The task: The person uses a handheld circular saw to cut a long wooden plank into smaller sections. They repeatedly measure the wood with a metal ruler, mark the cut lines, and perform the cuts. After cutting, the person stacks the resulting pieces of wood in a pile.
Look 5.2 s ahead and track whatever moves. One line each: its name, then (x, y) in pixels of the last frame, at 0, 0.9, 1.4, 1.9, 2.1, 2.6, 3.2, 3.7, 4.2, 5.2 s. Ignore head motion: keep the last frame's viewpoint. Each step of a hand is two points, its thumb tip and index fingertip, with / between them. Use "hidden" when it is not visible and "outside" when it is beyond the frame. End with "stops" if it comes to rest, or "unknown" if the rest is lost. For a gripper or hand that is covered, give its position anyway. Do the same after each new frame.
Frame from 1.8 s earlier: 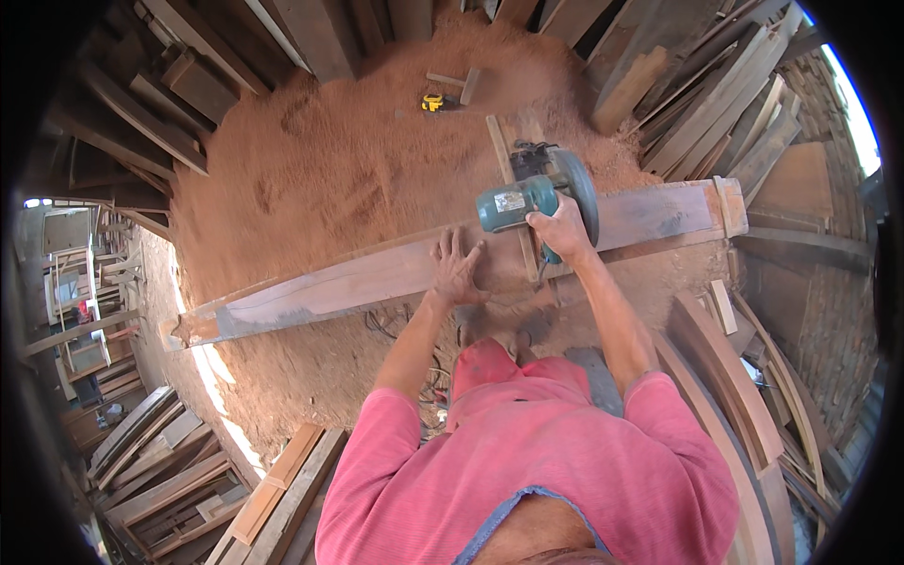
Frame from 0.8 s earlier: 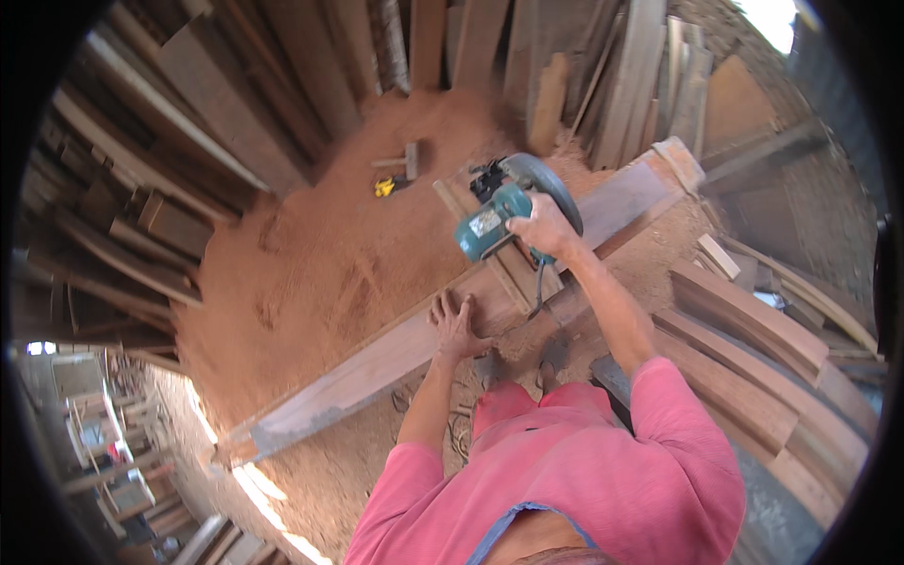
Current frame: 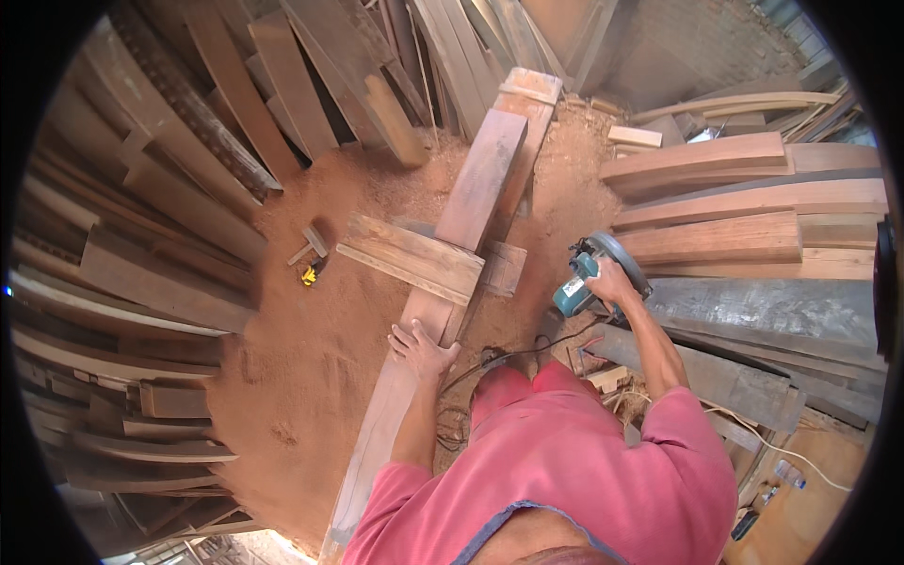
teal circular saw: (596, 274) (577, 242) (564, 258) (551, 273) stops
wooden T-square saw guide: (412, 258) (412, 258) (412, 258) (412, 258) (412, 258) (412, 258) (557, 271) (502, 332) (471, 323) (464, 340)
long wooden plank: (422, 328) (422, 328) (422, 328) (422, 328) (422, 328) (422, 328) (422, 328) (437, 311) (438, 309) (440, 332)
left hand: (453, 348)/(411, 322) (448, 370)/(410, 329) (457, 367)/(411, 327) (458, 359)/(414, 329) (460, 353)/(416, 327) (463, 340)/(423, 318) (417, 355)/(389, 329) (428, 396)/(389, 360) (429, 396)/(393, 358) (405, 407)/(391, 369)
right hand: (591, 283)/(592, 279) (565, 264)/(564, 263) (538, 308)/(537, 302) (519, 362)/(514, 358) (476, 338)/(475, 339) (464, 308)/(465, 312) (540, 303)/(535, 317) (494, 316)/(489, 323) (465, 308)/(463, 315) (448, 329)/(449, 336)

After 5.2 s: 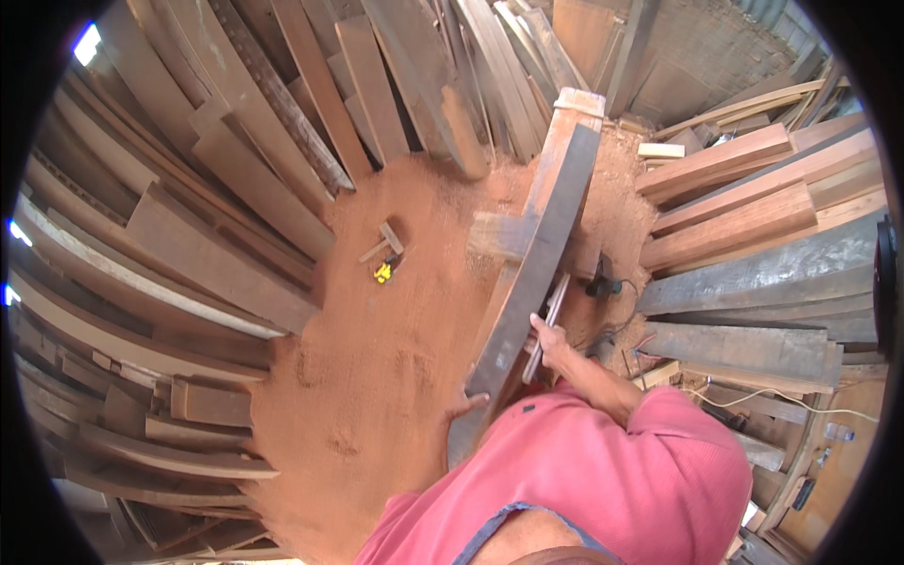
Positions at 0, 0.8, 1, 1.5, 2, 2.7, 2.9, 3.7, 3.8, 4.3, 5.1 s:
wooden T-square saw guide: (547, 325) (542, 322) (540, 318) (549, 318) (542, 312) (559, 322) (596, 322) (599, 195) (572, 222) (494, 259) (498, 254)
long wooden plank: (517, 325) (497, 341) (496, 337) (504, 339) (492, 338) (504, 327) stops
left hand: (488, 401)/(469, 365) (466, 448)/(432, 427) (455, 446)/(431, 413) (463, 420)/(450, 414) (449, 404)/(453, 416) (488, 352)/(461, 333) (528, 323)/(499, 290) (520, 319)/(494, 294) (522, 319)/(495, 294) (537, 333)/(505, 301) (537, 340)/(533, 306)
right hand: (530, 316)/(530, 325) (533, 309)/(520, 314) (531, 309)/(525, 319) (537, 309)/(528, 315) (526, 302)/(521, 310) (550, 312)/(548, 328) (590, 309)/(588, 323) (632, 233)/(620, 242) (611, 251)/(599, 263) (536, 302)/(535, 309) (537, 301)/(535, 311)

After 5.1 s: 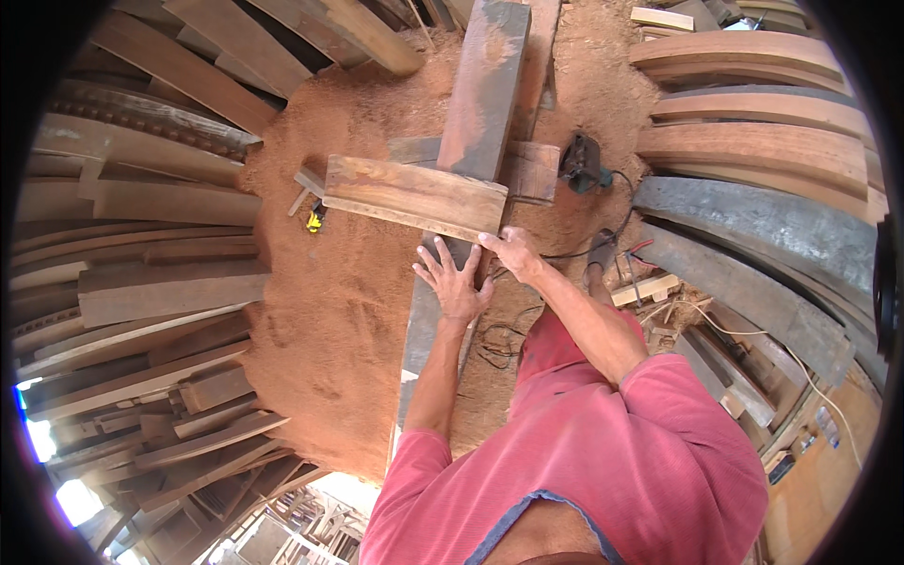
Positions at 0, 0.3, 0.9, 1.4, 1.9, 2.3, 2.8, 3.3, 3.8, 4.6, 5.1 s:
teal circular saw: (583, 164) (583, 164) (583, 164) (594, 159) (618, 211) (636, 253) (630, 294) (606, 244) (543, 216) (515, 236) (508, 239)
left hand: (487, 283)/(477, 245) (487, 285)/(478, 248) (485, 302)/(482, 274) (489, 298)/(484, 275) (490, 287)/(481, 251) (493, 276)/(481, 237) (493, 274)/(482, 236) (487, 280)/(476, 244) (490, 278)/(480, 242) (495, 282)/(443, 258) unknown
right hand: (483, 237)/(484, 247) (555, 260)/(558, 273) (584, 208)/(584, 206) (595, 185)/(595, 184) (619, 221)/(628, 219) (636, 263)/(642, 262) (632, 294)/(638, 284) (602, 276)/(600, 251) (560, 249)/(560, 222) (552, 239)/(551, 223) (552, 251)/(549, 233)

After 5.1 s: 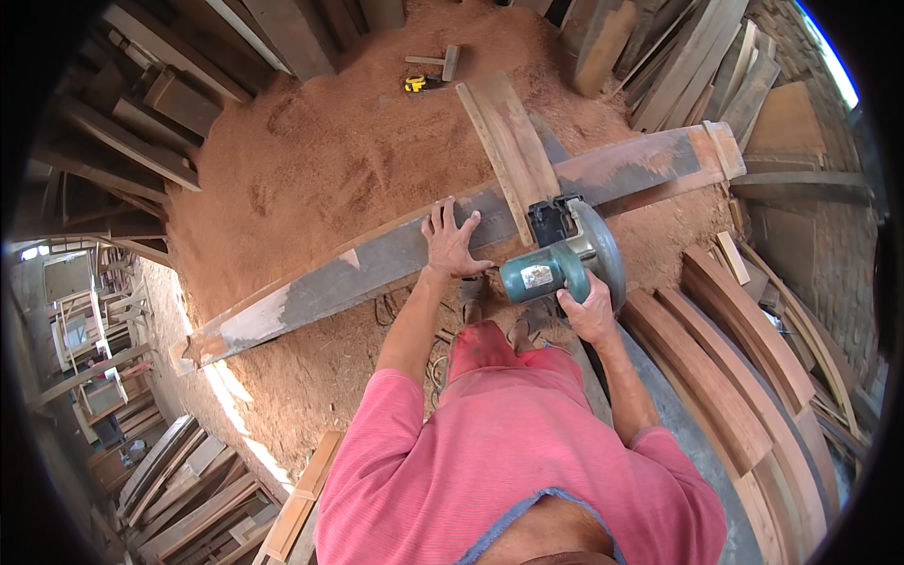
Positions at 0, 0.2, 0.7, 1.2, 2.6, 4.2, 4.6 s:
teal circular saw: (566, 258) (562, 256) (558, 253) (556, 248) (548, 229) (535, 204) (532, 195)
right hand: (561, 292)/(568, 280) (557, 292)/(565, 281) (556, 290)/(562, 280) (554, 284)/(557, 271) (550, 263)/(550, 251) (539, 233)/(539, 222) (535, 224)/(532, 211)

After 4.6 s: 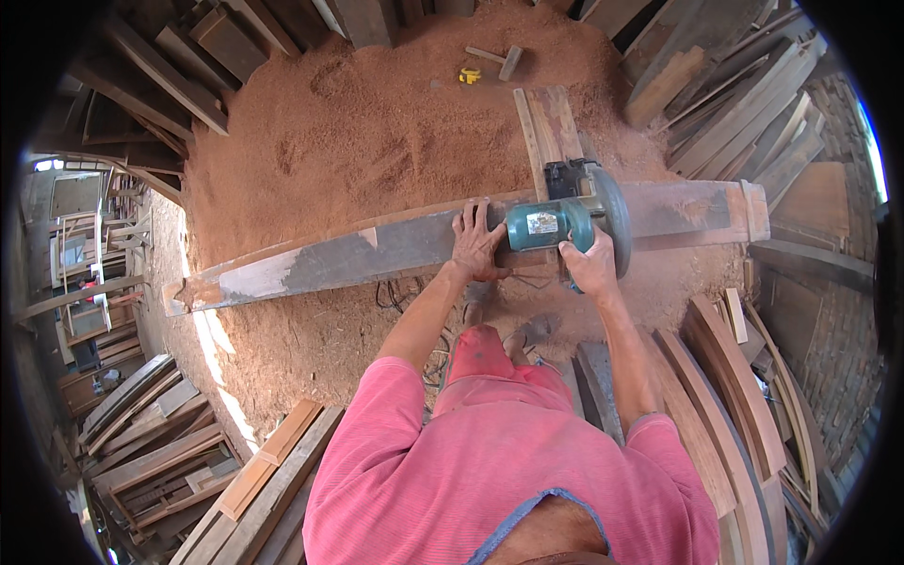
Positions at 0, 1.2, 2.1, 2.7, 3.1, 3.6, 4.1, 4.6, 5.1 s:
teal circular saw: (571, 216) (568, 195) (574, 190) (640, 286) (658, 367) (677, 331) (680, 308) (643, 301) (648, 290)
left hand: (504, 275)/(509, 223) (500, 273)/(501, 220) (493, 270)/(496, 216) (496, 265)/(499, 214) (488, 262)/(491, 208) (462, 268)/(455, 202) (455, 268)/(456, 209) (473, 277)/(475, 211) (467, 287)/(446, 219)
right hand: (567, 245)/(567, 232) (555, 215)/(559, 199) (548, 205)/(557, 194) (620, 308)/(632, 287) (649, 362)/(658, 359) (651, 329)/(654, 323) (657, 308)/(656, 306) (606, 306)/(605, 304) (615, 302)/(616, 301)

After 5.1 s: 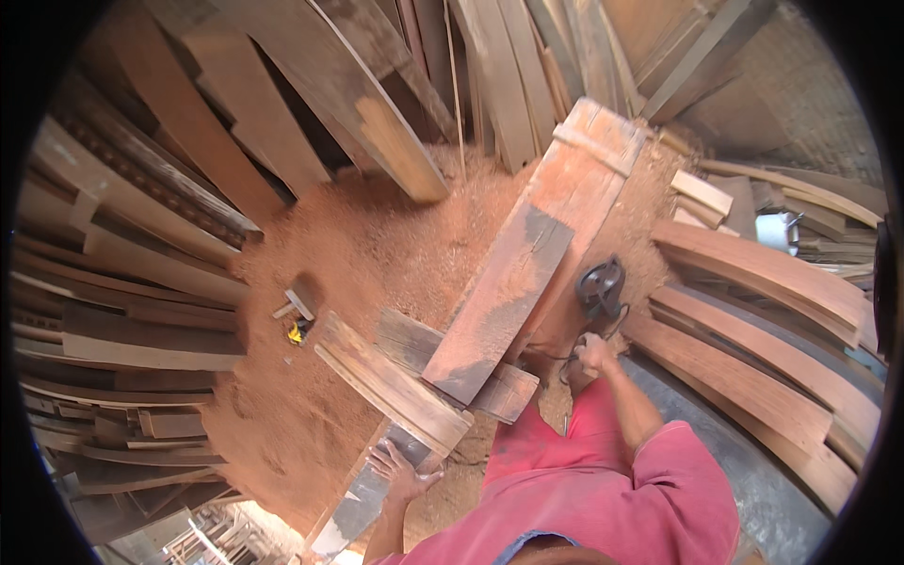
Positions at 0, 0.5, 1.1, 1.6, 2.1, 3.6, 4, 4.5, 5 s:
short cracked wood block: (500, 302) (500, 302) (510, 293) (616, 201) (580, 169) (705, 146) (689, 110) (710, 146) (691, 101)
left hand: (439, 472)/(382, 443) (505, 320)/(467, 265) (520, 308)/(482, 245) (598, 250)/(535, 171) (538, 303)/(502, 274) (578, 212)/(519, 159) (633, 181)/(609, 123) (653, 215)/(634, 144) (644, 166)/(623, 116)
right hand: (578, 348)/(581, 341) (568, 345)/(572, 333) (591, 302)/(595, 288) (643, 146)/(663, 105) (602, 184)/(640, 124) (679, 186)/(692, 115) (701, 168)/(699, 105) (689, 205)/(695, 114) (674, 147)/(675, 88)

